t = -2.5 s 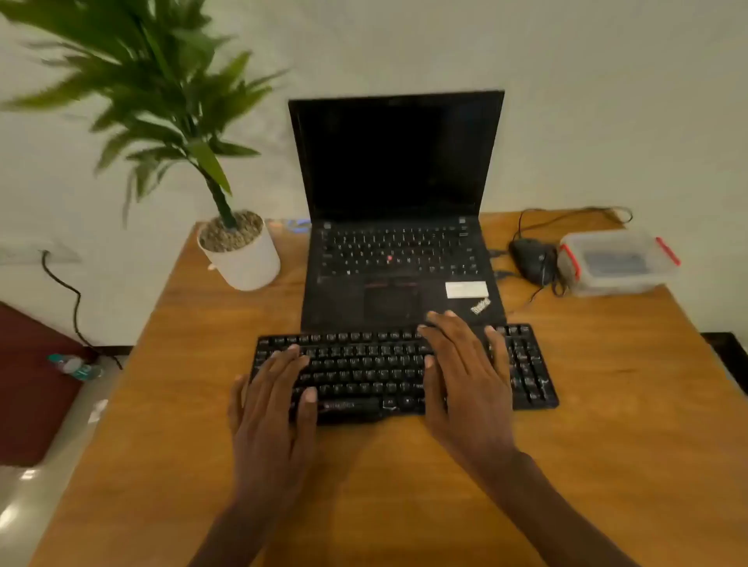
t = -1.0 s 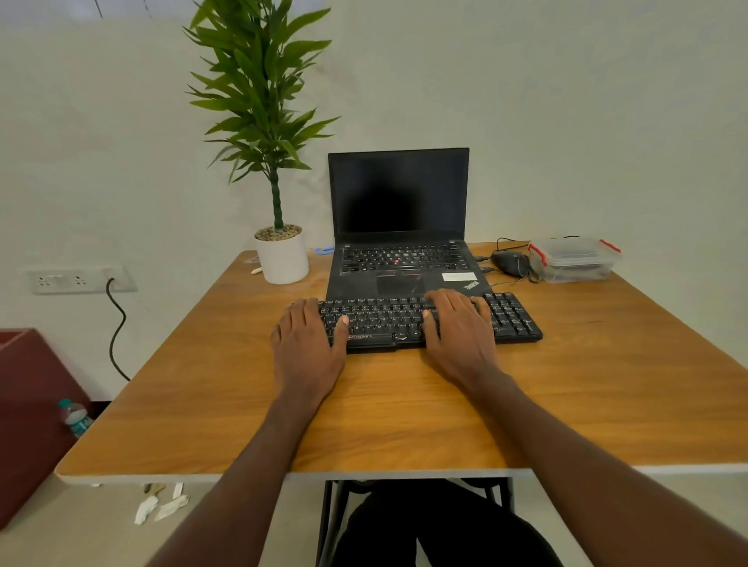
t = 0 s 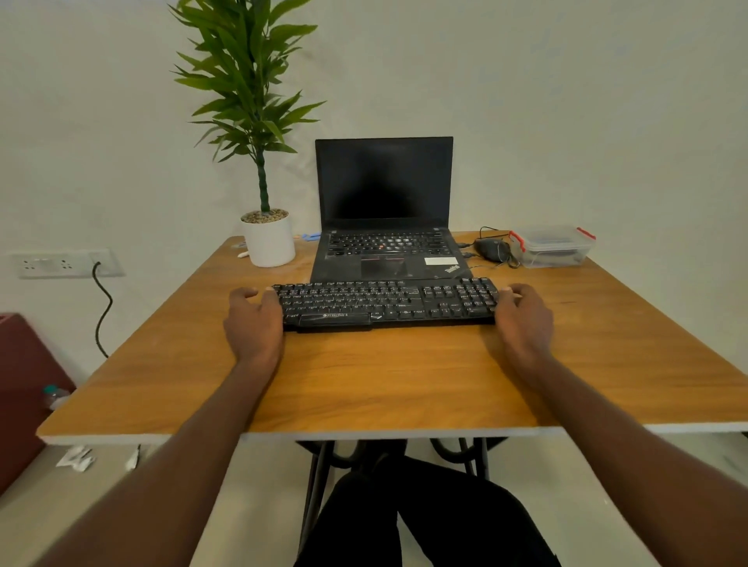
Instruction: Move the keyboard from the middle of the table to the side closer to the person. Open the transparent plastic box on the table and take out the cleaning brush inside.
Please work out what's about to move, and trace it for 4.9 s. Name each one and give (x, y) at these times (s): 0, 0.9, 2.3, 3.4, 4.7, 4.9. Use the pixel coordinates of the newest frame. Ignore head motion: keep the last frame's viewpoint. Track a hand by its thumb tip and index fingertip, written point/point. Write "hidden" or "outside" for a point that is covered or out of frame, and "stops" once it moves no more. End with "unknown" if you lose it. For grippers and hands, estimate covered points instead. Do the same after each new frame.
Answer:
black wired keyboard: (386, 303) (383, 373) (376, 371) stops
clear plastic box with red latches: (549, 250) (549, 250) (556, 248) (585, 309) (592, 307) (595, 306)
clear plastic lid: (552, 237) (552, 237) (556, 235) (578, 291) (581, 291) (583, 288)
left hand: (265, 291)/(253, 291) (222, 361)/(214, 352) (536, 244)/(535, 231) (543, 285)/(537, 283) (589, 321)/(546, 276) (595, 314)/(546, 267)
right hand: (509, 290)/(511, 284) (548, 357)/(539, 347) (597, 233)/(593, 228) (651, 293)/(644, 283) (655, 292)/(656, 292) (657, 290)/(649, 290)

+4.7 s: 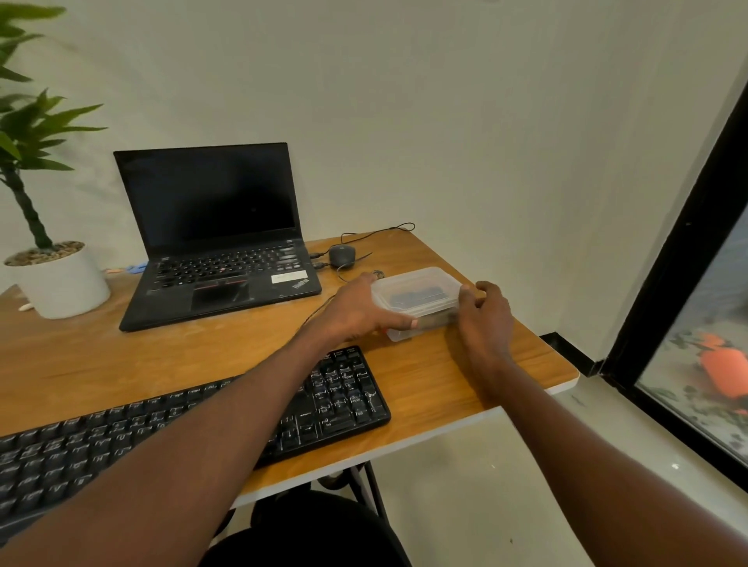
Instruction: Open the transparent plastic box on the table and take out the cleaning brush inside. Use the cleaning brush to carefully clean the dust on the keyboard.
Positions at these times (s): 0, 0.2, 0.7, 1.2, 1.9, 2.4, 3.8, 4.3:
clear plastic box with red latches: (418, 309) (419, 308) (420, 317) (420, 317) (412, 308) (416, 306) (429, 295) (429, 295)
clear plastic lid: (416, 291) (416, 288) (450, 297) (460, 347) (448, 352) stops
black cleaning brush: hidden hidden hidden (417, 303) (417, 303) (409, 300) (172, 366) (8, 386)
left hand: (417, 323)/(382, 281) (419, 315)/(381, 273) (425, 355)/(444, 261) (413, 377)/(467, 337) (388, 326)/(380, 297) (429, 369)/(389, 310) outside outside
right hand: (470, 283)/(475, 282) (470, 282)/(469, 281) (501, 281)/(488, 279) (521, 335)/(514, 329) (426, 287)/(419, 280) (421, 300)/(412, 295) (174, 353)/(171, 351) (1, 412)/(25, 358)

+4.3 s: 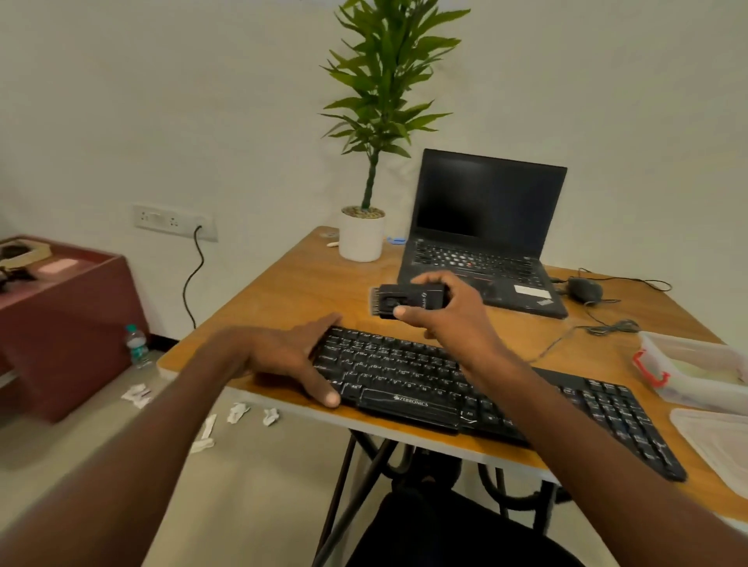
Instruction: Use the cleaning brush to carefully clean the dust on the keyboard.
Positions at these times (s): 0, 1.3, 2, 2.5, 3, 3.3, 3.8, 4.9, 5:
black cleaning brush: (409, 300) (367, 299) (347, 298) (366, 291) (365, 291) (357, 298) (361, 288) (388, 295) (381, 303)
left hand: (336, 408)/(349, 322) (364, 405)/(333, 302) (361, 404)/(329, 300) (362, 404)/(332, 304) (363, 404)/(333, 305) (361, 403)/(333, 305) (364, 403)/(333, 305) (364, 403)/(347, 312) (364, 403)/(348, 315)
right hand: (394, 315)/(409, 285) (364, 302)/(359, 256) (348, 319)/(335, 260) (364, 316)/(357, 262) (367, 316)/(353, 265) (364, 316)/(353, 263) (361, 309)/(354, 259) (390, 315)/(379, 267) (392, 317)/(377, 272)

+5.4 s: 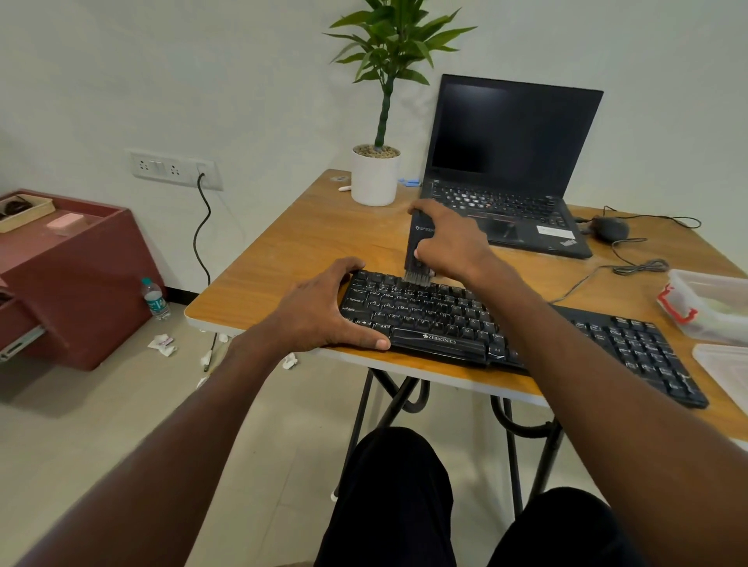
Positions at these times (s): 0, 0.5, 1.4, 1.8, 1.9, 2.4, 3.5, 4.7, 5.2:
black cleaning brush: (421, 247) (430, 254) (469, 258) (482, 254) (470, 257) (512, 256) (526, 270) (628, 287) (689, 289)
left hand: (391, 343)/(367, 266) (391, 344)/(367, 269) (401, 276)/(377, 255) (396, 276)/(377, 259) (397, 277)/(377, 260) (396, 277)/(379, 261) (472, 290)/(437, 259) (540, 330)/(505, 303) (525, 330)/(492, 311)
right hand: (422, 248)/(407, 199) (438, 266)/(421, 221) (471, 257)/(461, 212) (479, 263)/(470, 219) (479, 269)/(470, 225) (504, 271)/(502, 224) (527, 276)/(526, 221) (631, 299)/(635, 239) (684, 302)/(698, 244)

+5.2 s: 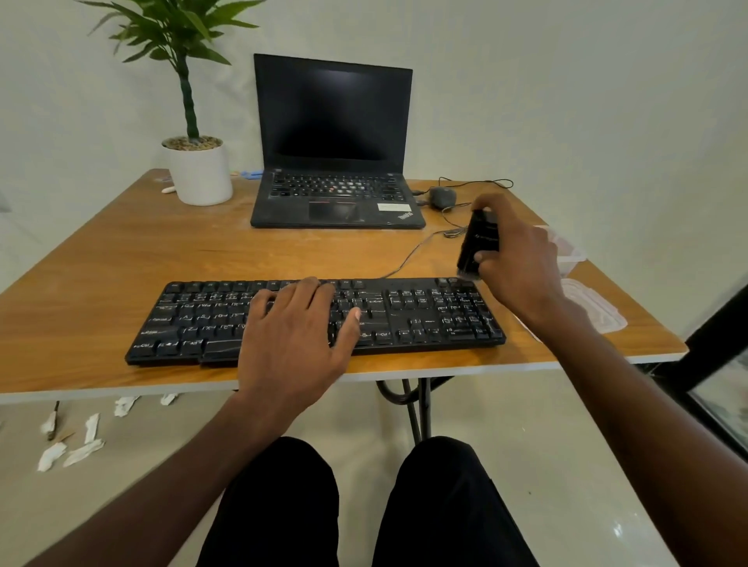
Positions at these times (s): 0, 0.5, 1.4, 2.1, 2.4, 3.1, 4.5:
black cleaning brush: (478, 243) (462, 249) (479, 247) (471, 247) (474, 249) (479, 251) (213, 247)
left hand: (349, 311)/(324, 297) (350, 313)/(325, 299) (350, 313)/(325, 301) (349, 313)/(324, 301) (349, 314)/(324, 301) (349, 313)/(325, 301) (186, 385)/(180, 263)
right hand: (478, 255)/(476, 202) (472, 261)/(450, 209) (484, 258)/(468, 215) (479, 260)/(469, 204) (482, 261)/(476, 212) (489, 264)/(479, 216) (213, 245)/(196, 189)

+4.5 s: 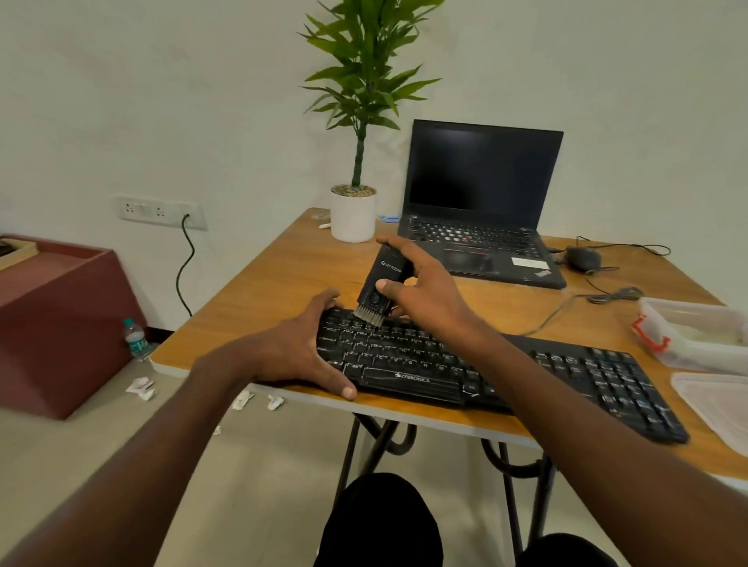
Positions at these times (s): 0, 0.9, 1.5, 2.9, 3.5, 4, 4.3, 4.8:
black cleaning brush: (383, 284) (347, 285) (366, 287) (358, 297) (401, 298) (390, 301) (384, 301) (408, 298)
left hand: (349, 404)/(347, 292) (357, 393)/(341, 288) (357, 393)/(343, 292) (356, 393)/(345, 296) (355, 393)/(346, 301) (354, 393)/(347, 304) (354, 394)/(347, 304) (384, 319)/(364, 289)
right hand: (384, 283)/(381, 234) (346, 310)/(323, 258) (366, 302)/(347, 257) (367, 313)/(345, 270) (398, 315)/(376, 269) (395, 308)/(363, 277) (396, 302)/(367, 277) (411, 302)/(392, 259)

